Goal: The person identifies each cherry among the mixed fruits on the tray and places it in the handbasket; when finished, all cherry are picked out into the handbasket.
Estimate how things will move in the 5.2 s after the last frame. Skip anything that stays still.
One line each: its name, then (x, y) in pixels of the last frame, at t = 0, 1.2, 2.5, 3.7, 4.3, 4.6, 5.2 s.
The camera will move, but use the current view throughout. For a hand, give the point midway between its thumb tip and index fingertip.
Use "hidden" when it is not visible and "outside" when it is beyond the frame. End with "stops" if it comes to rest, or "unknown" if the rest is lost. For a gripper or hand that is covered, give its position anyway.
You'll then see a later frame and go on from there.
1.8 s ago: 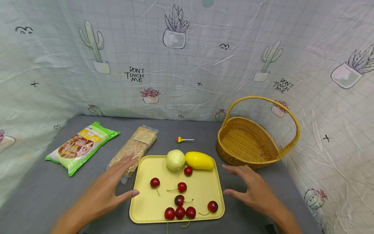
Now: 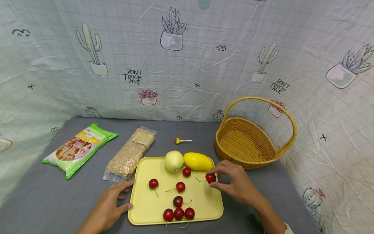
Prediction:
red cherry: (210, 177) (224, 139) (229, 136) (229, 141) stops
right hand: (208, 181) (223, 140) (228, 137) (229, 132) (233, 128) (225, 137) (204, 156)

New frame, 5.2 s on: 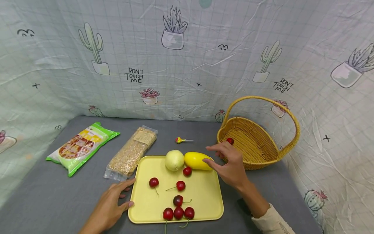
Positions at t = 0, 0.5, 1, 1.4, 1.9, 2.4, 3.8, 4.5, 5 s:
red cherry: (181, 186) (181, 186) (181, 186) (180, 186) (183, 188) (185, 182) (229, 127) (237, 124) (236, 134)
right hand: (204, 156) (187, 177) (179, 187) (178, 190) (181, 192) (183, 186) (228, 128) (236, 124) (235, 134)

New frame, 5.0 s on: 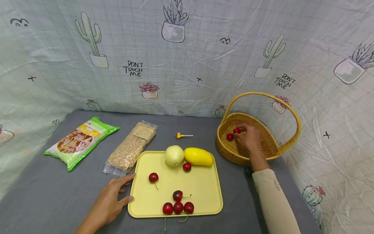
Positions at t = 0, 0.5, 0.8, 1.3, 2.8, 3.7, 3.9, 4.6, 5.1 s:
red cherry: (187, 167) (187, 167) (187, 167) (187, 167) (187, 167) (192, 173) (192, 174) (199, 152) (218, 136)
right hand: (236, 131) (235, 133) (237, 126) (239, 117) (185, 174) (189, 177) (189, 178) (198, 155) (217, 138)

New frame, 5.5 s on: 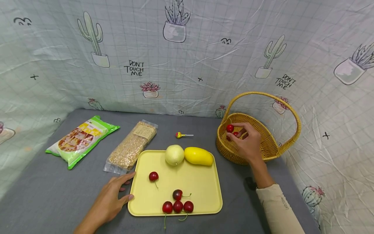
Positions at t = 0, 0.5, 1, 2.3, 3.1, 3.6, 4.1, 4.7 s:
red cherry: (230, 128) (238, 123) (242, 130) (240, 138) stops
right hand: (229, 130) (237, 124) (241, 130) (240, 125) (210, 135) (176, 156) (154, 173) (151, 180)

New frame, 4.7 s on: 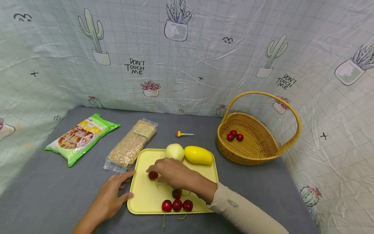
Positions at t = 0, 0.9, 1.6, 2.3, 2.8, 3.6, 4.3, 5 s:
red cherry: (153, 175) (160, 167) (185, 149) (212, 135) (232, 132) (237, 140) stops
right hand: (150, 179) (157, 169) (182, 150) (210, 136) (230, 132) (236, 141) (236, 143) (238, 130)

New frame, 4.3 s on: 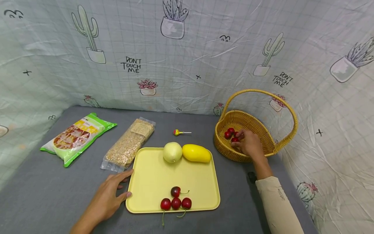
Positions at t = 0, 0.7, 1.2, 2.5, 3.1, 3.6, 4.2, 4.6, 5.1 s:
dark red cherry: (175, 192) (175, 192) (175, 192) (175, 190) (176, 179) (185, 163) (201, 146) (214, 136) (228, 129)
right hand: (234, 141) (236, 128) (207, 147) (170, 194) (173, 182) (181, 166) (199, 148) (212, 138) (226, 130)

